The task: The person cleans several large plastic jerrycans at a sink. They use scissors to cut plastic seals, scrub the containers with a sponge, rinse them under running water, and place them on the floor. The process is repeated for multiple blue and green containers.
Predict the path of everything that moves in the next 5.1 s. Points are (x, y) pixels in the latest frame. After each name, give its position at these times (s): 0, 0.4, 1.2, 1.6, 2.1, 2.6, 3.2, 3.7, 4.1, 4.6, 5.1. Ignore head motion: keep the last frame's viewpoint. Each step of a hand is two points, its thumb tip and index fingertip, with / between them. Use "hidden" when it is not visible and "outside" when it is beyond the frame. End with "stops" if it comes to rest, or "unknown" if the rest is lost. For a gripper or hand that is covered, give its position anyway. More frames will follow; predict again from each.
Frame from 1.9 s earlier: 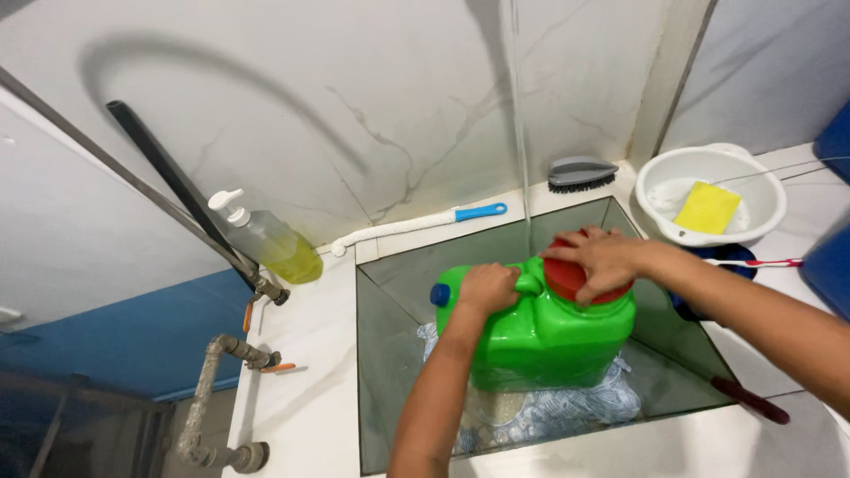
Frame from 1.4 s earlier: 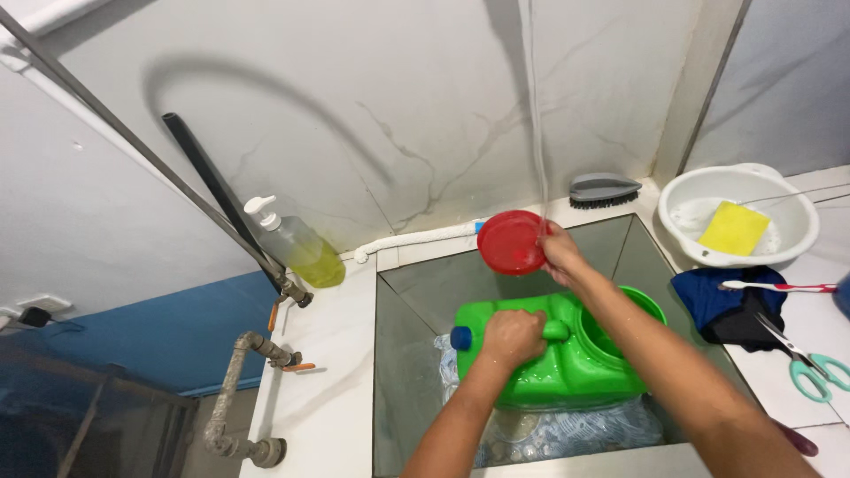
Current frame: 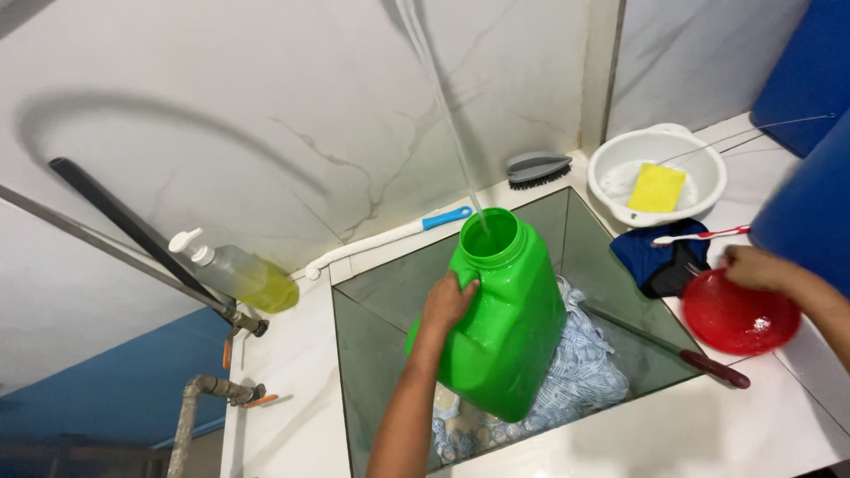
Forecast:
green plastic jerrycan: (498, 319) (496, 329) (497, 328) (495, 316) (499, 315) (483, 334) (403, 331) (378, 322) (398, 339) (398, 331) (409, 299)
large red screw lid: (738, 311) (717, 314) stops
left hand: (475, 283)/(455, 281) (477, 279)/(459, 285) (487, 290)/(469, 295) (465, 272)/(447, 267) (483, 262)/(466, 271) (392, 371)/(404, 376) (290, 456)/(312, 431) (249, 457)/(279, 441) (267, 450)/(294, 433) (259, 445)/(289, 427) (256, 388)/(274, 370)
right hand: (720, 273)/(715, 267) (489, 228)/(485, 234) (447, 227)/(451, 227) (461, 213)/(457, 224) (476, 249)/(466, 232) (463, 288)/(442, 249) (422, 197)/(433, 175) (416, 187)/(422, 168) (410, 200)/(430, 190) (417, 199)/(437, 193) (481, 225)/(487, 192)

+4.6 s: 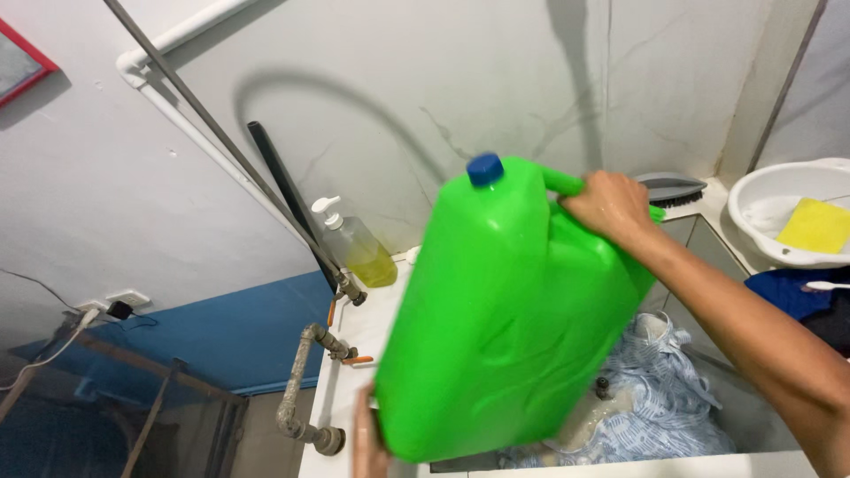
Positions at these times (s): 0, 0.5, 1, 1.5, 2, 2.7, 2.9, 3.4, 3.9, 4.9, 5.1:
green plastic jerrycan: (511, 312) (522, 288) (593, 250) (638, 249) (619, 256) (608, 255) (594, 236) (566, 223) (614, 333) (507, 338) (507, 344)
grey scrub brush: (669, 190) (669, 190) (669, 190) (669, 190) (669, 190) (669, 190) (669, 190) (669, 190) (669, 190) (652, 185) (650, 193)
orange valve lever: (359, 360) (359, 360) (342, 356) (328, 353) (315, 349) (349, 358) stops
left hand: (365, 380)/(387, 375) (376, 327)/(387, 320) (349, 318)/(343, 318) (312, 336)/(317, 338) (320, 343)/(313, 338) (369, 352)/(342, 340) (373, 317)/(363, 318) (381, 317)/(388, 315) (573, 320)/(569, 281) (429, 390)/(420, 349) (428, 409)/(417, 372)
right hand: (562, 191)/(580, 189) (607, 234)/(619, 204) (600, 309)/(607, 296) (603, 321)/(610, 309) (597, 323)/(604, 310) (596, 323)/(600, 311) (578, 321)/(580, 308) (605, 316)/(606, 302) (648, 300)/(643, 271) (622, 213)/(634, 191) (618, 211)/(623, 194)

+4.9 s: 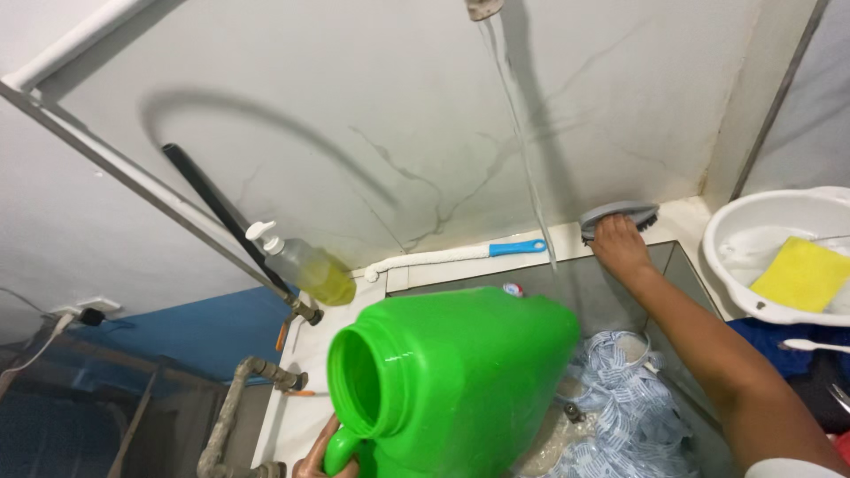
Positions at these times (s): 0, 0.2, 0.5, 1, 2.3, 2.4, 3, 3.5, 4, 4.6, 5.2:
green plastic jerrycan: (458, 378) (459, 384) (466, 380) (453, 390) (491, 381) (521, 395) (589, 449) (607, 469) stops
large red screw lid: outside outside outside outside outside outside outside (669, 326) (524, 276) (568, 305) (722, 459)
grey scrub brush: (619, 218) (615, 228) hidden hidden (602, 211) (611, 214) (596, 231) stops
left hand: (350, 457)/(344, 409) (349, 477)/(342, 433) outside/(351, 451) outside/(346, 459) (397, 468)/(385, 420) (447, 444)/(449, 398) outside/(598, 444) (599, 375)/(628, 353) (526, 303)/(528, 304) (522, 284)/(543, 284) outside
right hand: (587, 245)/(601, 221) (582, 244)/(589, 224) (566, 295)/(553, 315) (558, 322)/(542, 328) (581, 234)/(578, 213) (592, 235)/(592, 212) outside (681, 420)/(665, 398) (524, 275)/(518, 285) (521, 327)/(531, 266) outside/(689, 433)

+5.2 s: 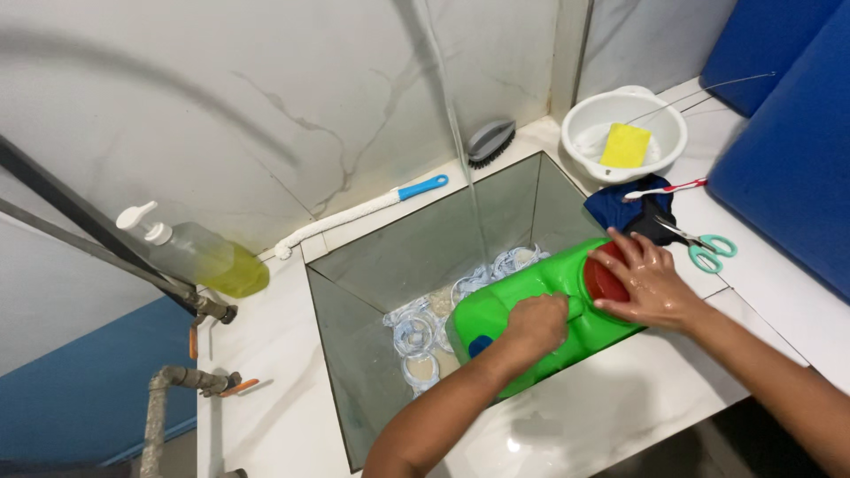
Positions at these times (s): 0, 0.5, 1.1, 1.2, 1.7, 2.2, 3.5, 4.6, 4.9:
green plastic jerrycan: (545, 316) (538, 306) (288, 469) outside outside outside outside hidden hidden
large red screw lid: (614, 275) (600, 276) outside outside outside outside outside hidden hidden
mint-handled scissors: (699, 246) (699, 246) hidden hidden hidden hidden hidden (683, 270) (680, 275)
blue jerrycan with red lid: hidden hidden outside outside outside outside outside outside (461, 401)
clear plastic lid seal: hidden hidden hidden hidden outside outside outside outside (503, 362)
left hand: (562, 322)/(561, 311) (532, 315)/(529, 304) outside outside outside outside outside outside (452, 368)/(434, 349)
right hand: (603, 305)/(595, 250) (633, 269)/(650, 286) (459, 389)/(454, 393) (403, 417)/(401, 417) outside outside outside (687, 269)/(697, 262) (679, 282)/(690, 277)

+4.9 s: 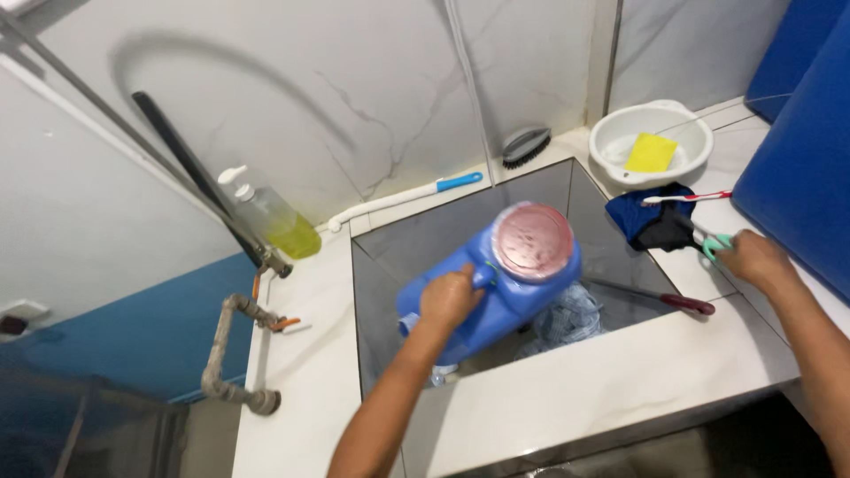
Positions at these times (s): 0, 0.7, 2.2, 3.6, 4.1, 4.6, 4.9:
mint-handled scissors: (711, 240) (593, 298) (537, 233) (531, 220) (451, 233) (413, 184) (480, 170)
blue jerrycan with red lid: (489, 289) (497, 302) (508, 292) (462, 298) (478, 287) (494, 280) (467, 282)
clear plastic lid seal: (529, 276) (544, 310) (544, 301) (410, 233) (428, 235) (418, 212) (470, 181)
left hand: (483, 289)/(470, 272) (511, 311)/(508, 308) (508, 307)/(503, 300) (433, 265)/(434, 266) (472, 247)/(474, 248) (496, 229)/(493, 233) (447, 254)/(448, 259)
right hand: (712, 253)/(724, 252) (596, 283)/(604, 322) (544, 240)/(548, 229) (544, 229)/(546, 219) (461, 236)/(461, 221) (420, 192)/(418, 182) (489, 178)/(491, 161)

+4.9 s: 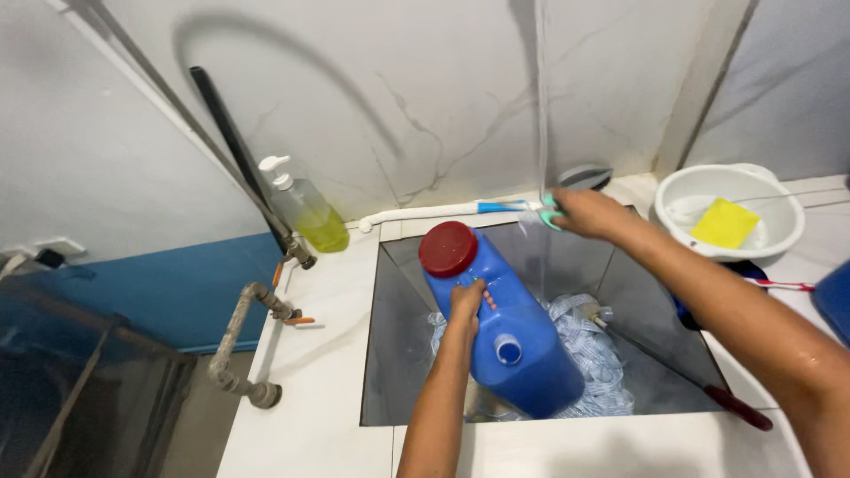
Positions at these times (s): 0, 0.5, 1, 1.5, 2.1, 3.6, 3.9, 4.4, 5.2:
mint-handled scissors: (542, 208) (578, 308) (586, 319) (569, 295) (561, 335) (574, 292) (586, 297) (600, 280) (765, 351)
blue jerrycan with red lid: (505, 325) (497, 321) (510, 310) (516, 320) (523, 314) (518, 309) (517, 310) (514, 310) (513, 330)
left hand: (486, 284)/(486, 290) (473, 260)/(475, 264) (498, 260)/(500, 264) (515, 270)/(518, 272) (530, 259)/(528, 266) (532, 263)/(528, 268) (526, 265)/(524, 271) (512, 260)/(516, 268) (482, 320)/(482, 323)
right hand: (551, 219)/(556, 200) (572, 305)/(584, 333) (596, 304)/(592, 348) (579, 309)/(574, 288) (587, 334)/(580, 327) (586, 309)/(590, 291) (589, 312)/(589, 301) (610, 312)/(614, 304) (750, 301)/(755, 301)

